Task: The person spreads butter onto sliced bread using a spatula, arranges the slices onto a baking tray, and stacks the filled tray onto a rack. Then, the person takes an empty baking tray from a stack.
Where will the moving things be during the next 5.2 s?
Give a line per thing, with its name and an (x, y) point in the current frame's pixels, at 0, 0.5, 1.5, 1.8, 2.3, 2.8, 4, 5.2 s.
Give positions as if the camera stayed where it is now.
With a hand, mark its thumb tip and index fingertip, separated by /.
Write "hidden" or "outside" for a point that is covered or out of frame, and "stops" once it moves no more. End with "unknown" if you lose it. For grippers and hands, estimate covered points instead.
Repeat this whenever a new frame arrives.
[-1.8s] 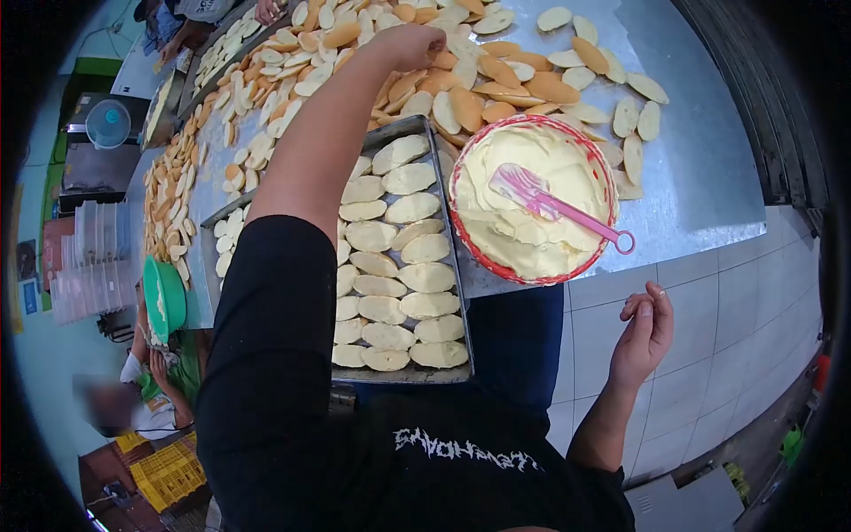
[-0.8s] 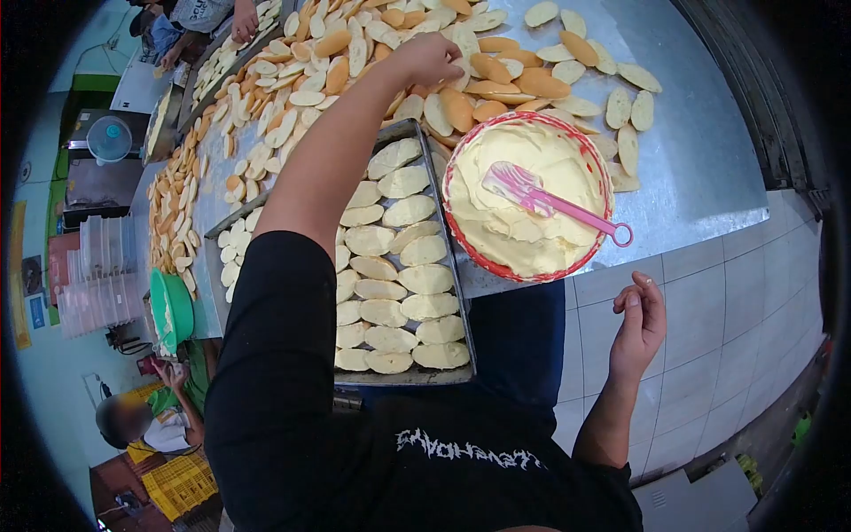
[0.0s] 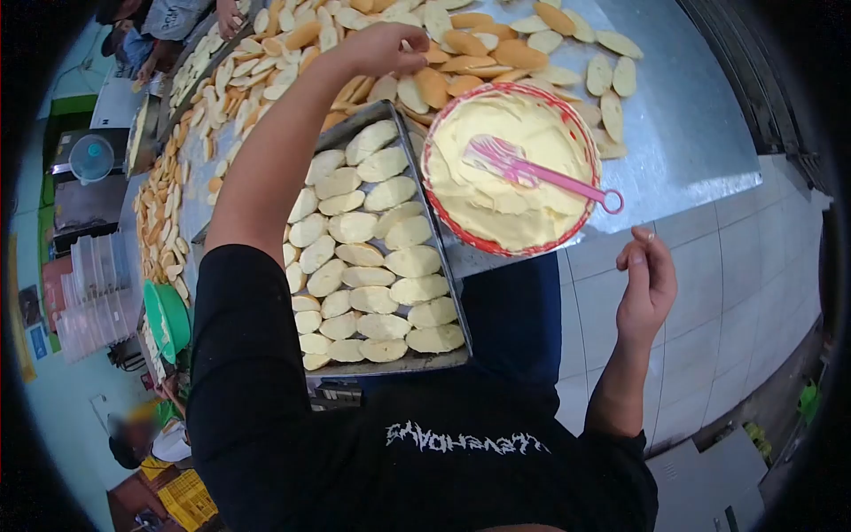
pink spatula: (535, 172) (533, 173) (598, 186) (573, 199) (485, 199) (448, 242) (451, 230) (573, 148)
oval bread slice: hidden hidden (364, 170) (369, 230) (353, 259) (347, 288) (375, 281) (335, 283)
left hand: (422, 60)/(421, 47) (415, 67)/(417, 51) (345, 184)/(351, 144) (339, 236)/(369, 209) (322, 261)/(353, 232) (309, 280)/(343, 247) (344, 287)/(372, 239) (303, 289)/(335, 243)
right hand: (635, 254)/(632, 232) (603, 209)/(598, 178) (619, 233)/(609, 205) (568, 274)/(563, 234) (468, 294)/(462, 257) (451, 296)/(415, 282) (432, 309)/(431, 272) (570, 176)/(571, 155)

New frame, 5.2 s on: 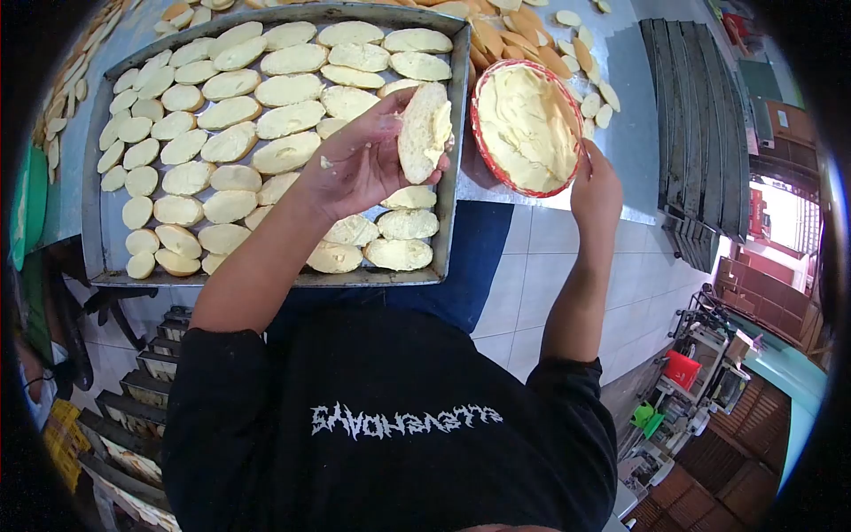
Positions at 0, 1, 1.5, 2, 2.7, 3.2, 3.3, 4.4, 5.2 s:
pink spatula: (580, 140) (511, 159) (506, 168) (475, 154) (469, 137) (523, 141) (513, 139) (455, 162) (444, 181)
oval bread slice: (424, 133) (436, 141) (416, 134) (430, 152) (433, 153) (419, 137) (429, 140) (431, 140) (181, 132)
left hand: (388, 119)/(435, 95) (402, 128)/(443, 109) (372, 120)/(425, 93) (402, 138)/(442, 108) (403, 136)/(442, 109) (375, 130)/(432, 96) (394, 130)/(435, 99) (407, 121)/(433, 113) (160, 142)/(168, 125)
right hand: (587, 155)/(586, 143) (507, 211)/(510, 178) (540, 208)/(528, 181) (500, 204)/(486, 181) (480, 190)/(478, 159) (535, 198)/(536, 171) (523, 192)/(523, 163) (484, 210)/(473, 186) (471, 219)/(458, 198)

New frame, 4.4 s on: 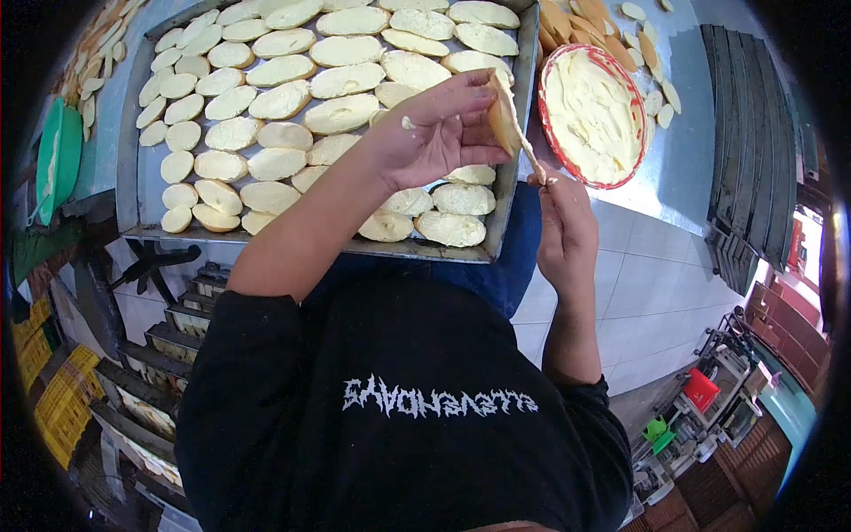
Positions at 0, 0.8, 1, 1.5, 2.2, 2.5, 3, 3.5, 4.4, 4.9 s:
pink spatula: (523, 140) (508, 159) (505, 153) (496, 153) (465, 154) (474, 157) (506, 166) (501, 163) (503, 166) (544, 158)
oval bread slice: (503, 113) (235, 80) (143, 130) (150, 154) stops
left hand: (480, 89)/(505, 86) (204, 94)/(214, 77) (133, 143)/(141, 129) (151, 162)/(145, 153) (161, 106)/(153, 90) outside outside outside outside outside
right hand: (548, 194)/(539, 168) (532, 201)/(522, 178) (530, 197)/(519, 174) (535, 198)/(524, 178) (519, 194)/(507, 169) (526, 196)/(516, 174) (549, 206)/(545, 183) (546, 203)/(541, 181) (544, 206)/(539, 184) (559, 202)/(554, 183)

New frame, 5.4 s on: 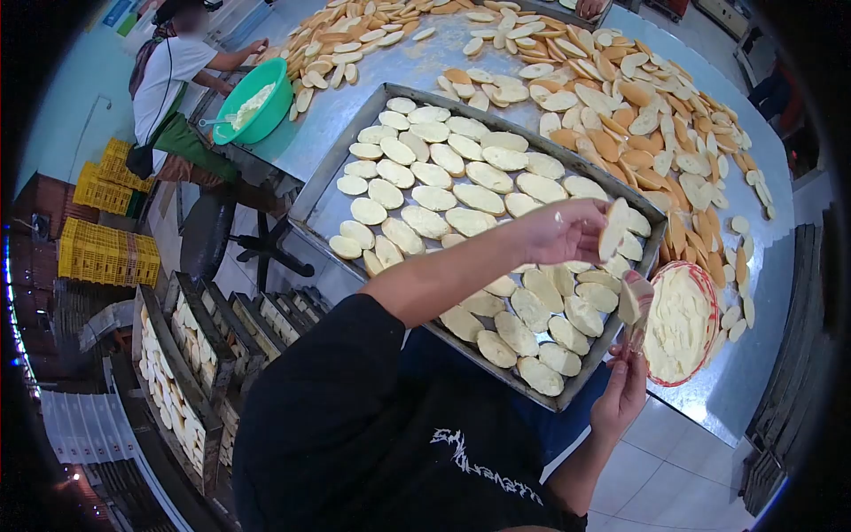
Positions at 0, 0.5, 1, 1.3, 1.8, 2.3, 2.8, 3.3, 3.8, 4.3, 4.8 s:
pink spatula: (633, 319) (647, 318) (656, 318) (626, 301) (709, 349) (688, 362) (667, 342) (621, 336) (639, 323) (620, 331) (613, 326)
oval bread slice: (613, 229) (624, 296) (619, 279) (614, 300) (612, 269) (610, 271) (615, 301) (605, 301) (602, 314) (582, 308) (598, 315)
left hand: (603, 222)/(619, 214) (614, 285)/(633, 279) (610, 268)/(635, 261) (608, 280)/(631, 270) (595, 256)/(628, 247) (593, 253)/(622, 254) (604, 283)/(626, 281) (590, 278)/(626, 276) (593, 295)/(624, 285) (584, 279)/(608, 290) (589, 290)/(621, 291)
right hand: (623, 364)/(625, 344) (631, 355)/(644, 332) (629, 359)/(646, 334) (620, 352)/(632, 330) (701, 387)/(708, 370) (681, 403)/(685, 391) (645, 379)/(653, 361) (630, 371)/(634, 358) (631, 370)/(642, 352) (626, 378)/(636, 356) (626, 370)/(631, 350)

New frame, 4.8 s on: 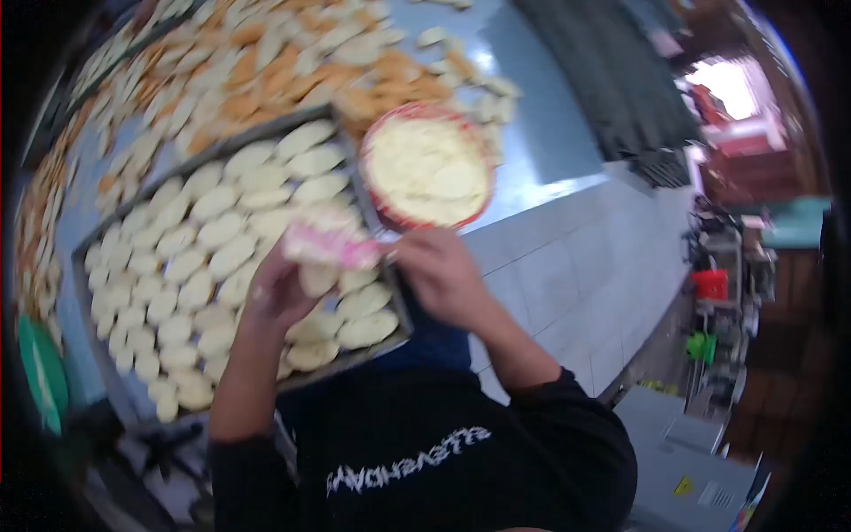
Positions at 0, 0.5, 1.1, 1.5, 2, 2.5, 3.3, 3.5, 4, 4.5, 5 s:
pink spatula: (348, 250) (388, 192) (353, 230) (351, 259) (417, 204) (429, 189) (401, 197) (395, 201) (359, 215) (403, 213) (435, 214)
oval bread slice: (319, 263) (321, 258) (302, 243) (288, 224) (245, 250) (117, 305) (132, 374) (132, 374) hidden hidden hidden
left hand: (281, 261)/(324, 217) (298, 259)/(329, 207) (290, 230)/(315, 199) (270, 219)/(299, 207) (248, 233)/(274, 200) (115, 321)/(113, 280) (136, 385)/(121, 376) (140, 391)/(122, 379) (118, 301)/(120, 295) (220, 106)/(215, 94) (199, 92)/(201, 72)
right hand: (406, 264)/(385, 249) (417, 234)/(406, 210) (398, 258)/(378, 243) (404, 273)/(382, 258) (435, 247)/(420, 234) (452, 235)/(441, 215) (436, 236)/(424, 217) (431, 237)/(419, 215) (416, 241)/(399, 225) (450, 239)/(437, 223) (467, 238)/(455, 222)

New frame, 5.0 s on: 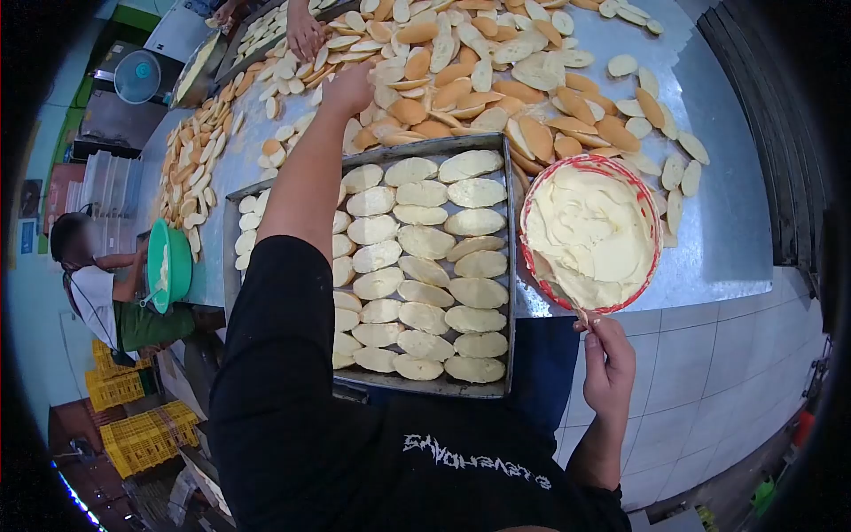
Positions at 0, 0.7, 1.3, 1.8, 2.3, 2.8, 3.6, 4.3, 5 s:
pink spatula: (572, 299) (585, 293) (628, 292) (515, 312) (499, 325) (551, 305) (545, 280) (507, 278) (477, 308)
long oval bread slice: hidden hidden (394, 57) (459, 294) (444, 327) (442, 310) (443, 311) (451, 301) (420, 307)
left hand: (367, 87)/(368, 66) (398, 93)/(392, 85) (395, 58)/(394, 56) (418, 298)/(471, 251) (403, 335)/(451, 286) (404, 317)/(446, 274) (411, 310)/(442, 283) (426, 306)/(441, 269) (394, 300)/(421, 293)
right hand: (592, 337)/(586, 316) (607, 340)/(605, 320) (620, 355)/(623, 325) (520, 351)/(518, 350) (546, 354)/(519, 349) (572, 350)/(561, 336) (540, 334)/(535, 317) (533, 328)/(522, 308) (513, 350)/(499, 335)

